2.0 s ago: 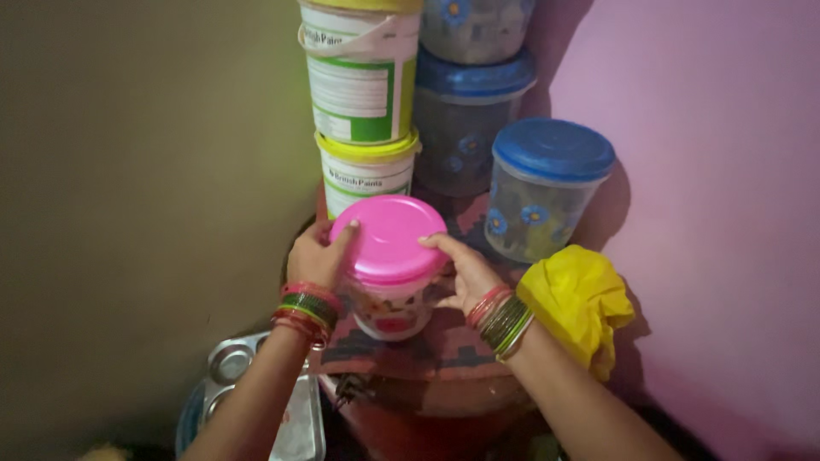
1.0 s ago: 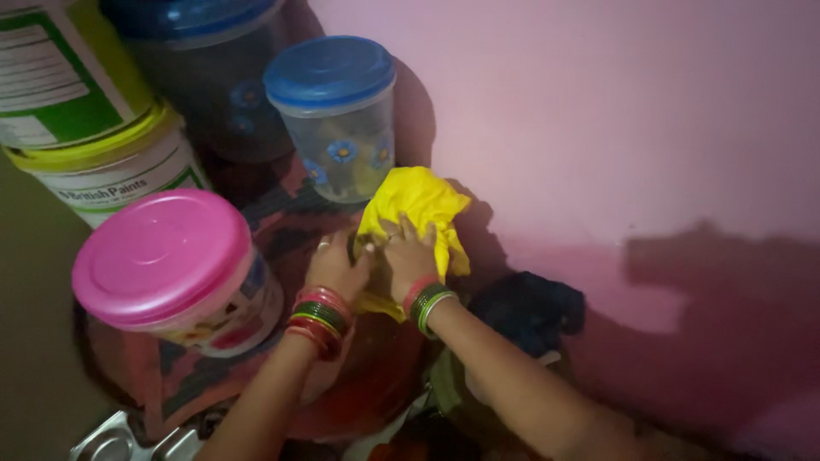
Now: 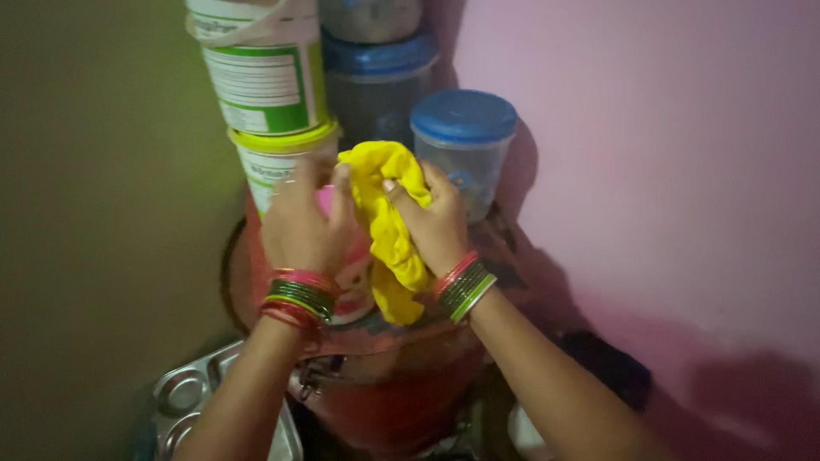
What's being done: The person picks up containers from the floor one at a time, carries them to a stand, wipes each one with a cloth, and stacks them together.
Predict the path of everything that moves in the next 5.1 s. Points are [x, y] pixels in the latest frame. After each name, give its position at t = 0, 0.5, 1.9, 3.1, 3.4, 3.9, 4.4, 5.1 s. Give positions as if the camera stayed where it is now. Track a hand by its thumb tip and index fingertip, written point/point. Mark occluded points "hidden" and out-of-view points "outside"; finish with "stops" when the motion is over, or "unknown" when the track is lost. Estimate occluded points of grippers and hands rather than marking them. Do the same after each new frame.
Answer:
floral container with pink lid: [343, 256] [312, 272] [293, 257] [268, 251] [295, 250] [268, 248] [331, 249] [330, 241]
yellow cloth: [389, 224] [324, 226] [357, 241] [327, 272] [362, 286] [326, 261] [362, 249] [397, 275]
left hand: [342, 175]/[323, 172] [249, 228]/[253, 213] [223, 241]/[235, 218] [264, 209]/[227, 191] [291, 229]/[263, 182] [270, 223]/[241, 203] [323, 220]/[292, 182] [313, 187]/[294, 173]
right hand: [389, 186]/[395, 175] [306, 198]/[291, 179] [357, 215]/[351, 207] [323, 262]/[332, 241] [350, 234]/[327, 240] [293, 260]/[296, 211] [336, 187]/[336, 185] [383, 234]/[376, 234]

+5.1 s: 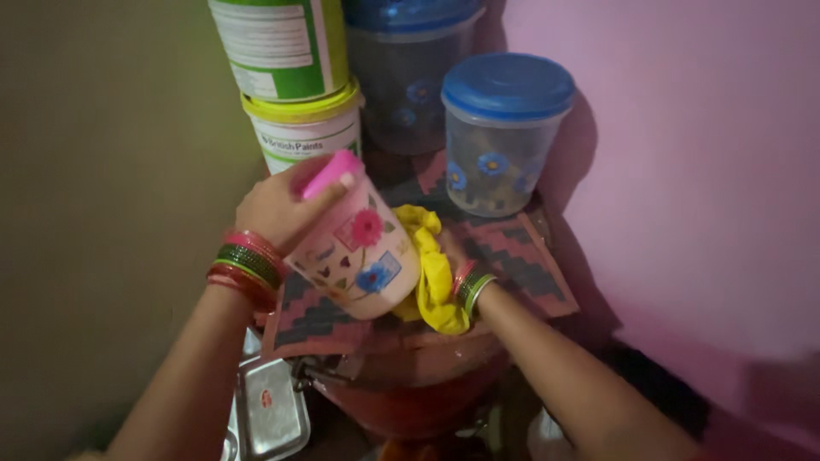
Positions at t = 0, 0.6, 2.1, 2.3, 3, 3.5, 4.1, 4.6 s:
floral container with pink lid: [354, 239] [353, 276] [312, 283] [312, 281] [370, 212] [517, 27] [530, 28] [550, 25]
yellow cloth: [430, 269] [381, 274] [465, 316] stops
left hand: [339, 179]/[322, 159] [294, 205]/[324, 194] [292, 201]/[320, 196] [293, 208]/[322, 204] [298, 113]/[318, 137] outside [455, 17]/outside [482, 72]/[468, 54]
right hand: [417, 228]/[411, 226] [352, 291]/[341, 246] [371, 309]/[417, 230] [332, 318]/[395, 227] [366, 252]/[427, 159] [508, 58]/outside [538, 43]/outside [521, 102]/[603, 35]

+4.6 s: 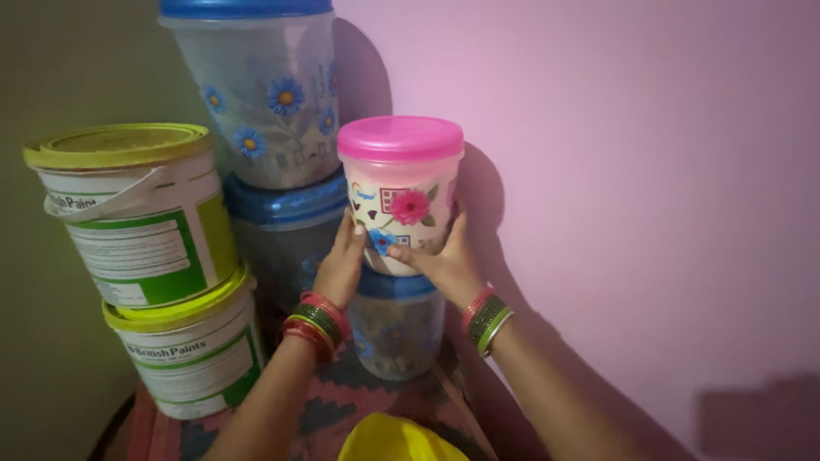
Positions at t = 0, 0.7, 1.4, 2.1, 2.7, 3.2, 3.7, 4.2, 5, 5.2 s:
floral container with pink lid: [401, 196] [386, 188] [384, 197] hidden hidden hidden hidden hidden hidden hidden
left hand: [359, 226]/[346, 208] [365, 246]/[337, 216] [253, 303]/[238, 268] unknown
right hand: [393, 252]/[448, 192] [375, 239]/[445, 191] [267, 348]/[329, 273] unknown

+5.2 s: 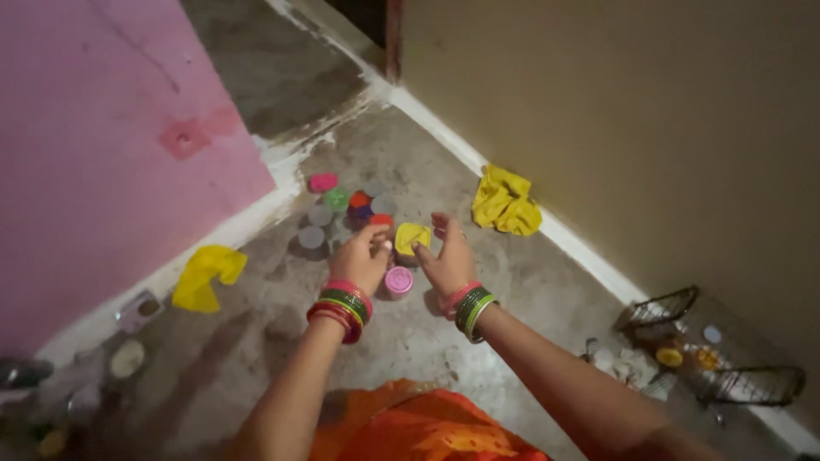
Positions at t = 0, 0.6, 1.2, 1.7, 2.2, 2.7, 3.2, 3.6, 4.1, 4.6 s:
square container with yellow lid: [411, 242] [411, 242] [411, 242] [411, 242] [438, 262] [449, 243] [463, 207] [464, 191] [528, 294] outside
left hand: [388, 243]/[386, 227] [393, 207]/[396, 193] [396, 192]/[406, 179] [415, 230]/[428, 218] [420, 243]/[427, 235] [434, 225]/[436, 224] [448, 187]/[451, 186] [463, 160]/[478, 160] [571, 259]/[577, 251] outside
right hand: [415, 247]/[437, 217] [429, 218]/[455, 205] [425, 218]/[447, 220] [428, 251]/[441, 262] [432, 272]/[430, 274] [442, 262]/[442, 260] [459, 226]/[470, 233] [456, 223]/[468, 224] [517, 348]/[535, 349] outside

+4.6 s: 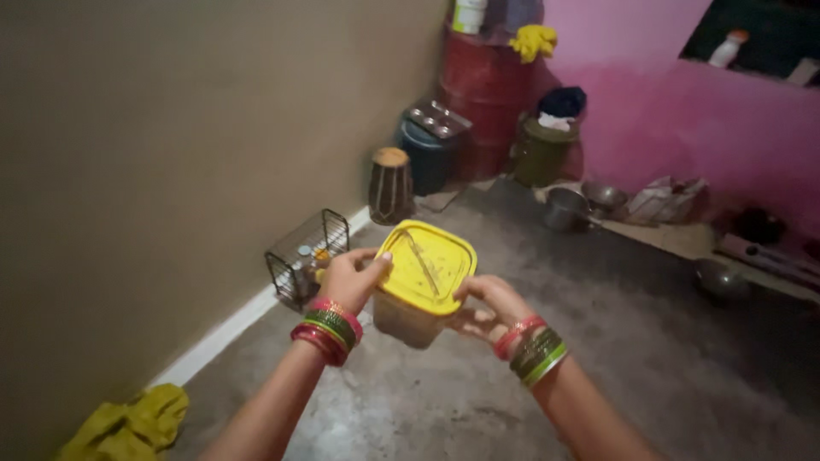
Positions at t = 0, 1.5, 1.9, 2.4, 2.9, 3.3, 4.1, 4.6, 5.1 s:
yellow cloth: [534, 42] [534, 42] [534, 42] [534, 42] [534, 42] [534, 42] [534, 42] [524, 46] [528, 11]
square container with yellow lid: [422, 282] [552, 82] [549, 42] outside outside outside outside stops
left hand: [388, 256]/[383, 253] [540, 57]/[533, 66] [538, 17]/[530, 25] outside outside outside outside [542, 12]/[537, 8] outside
right hand: [457, 291]/[455, 287] [574, 79]/[573, 82] [570, 38]/[566, 40] outside outside outside outside [548, 21]/[541, 6] outside

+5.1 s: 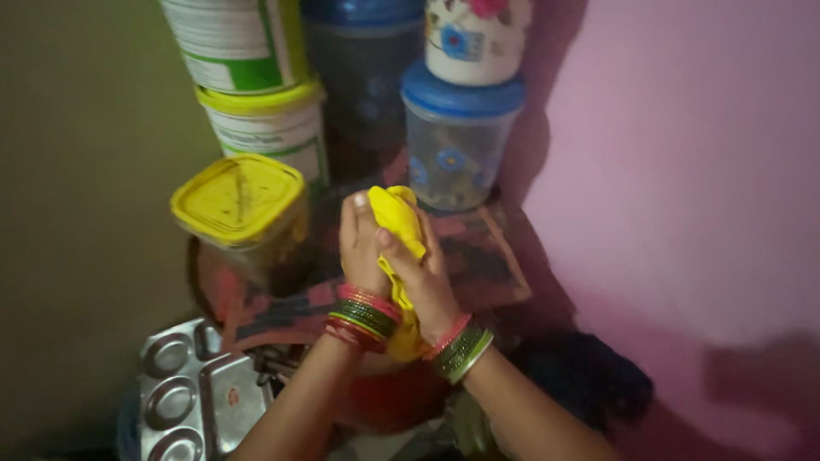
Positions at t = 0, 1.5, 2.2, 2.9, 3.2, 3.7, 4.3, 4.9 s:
yellow cloth: [398, 250] [259, 193] [262, 240] [281, 223] [272, 212] [302, 231] [329, 267] [188, 196]
square container with yellow lid: [249, 220] [271, 234] [224, 237] [226, 238] [220, 241] [234, 238] [264, 232] [204, 240]
left hand: [357, 196]/[382, 197] [210, 175]/[224, 176] [178, 194]/[201, 195] [170, 193]/[193, 202] [168, 194]/[189, 202] [176, 188]/[196, 200] [200, 175]/[207, 188] [190, 188]/[166, 142]
right hand: [391, 239]/[395, 205] [251, 174]/[224, 154] [288, 218]/[284, 183] [258, 174]/[237, 180] [237, 161]/[223, 172] [275, 182]/[256, 187] [315, 236]/[314, 221] [220, 156]/[193, 133]

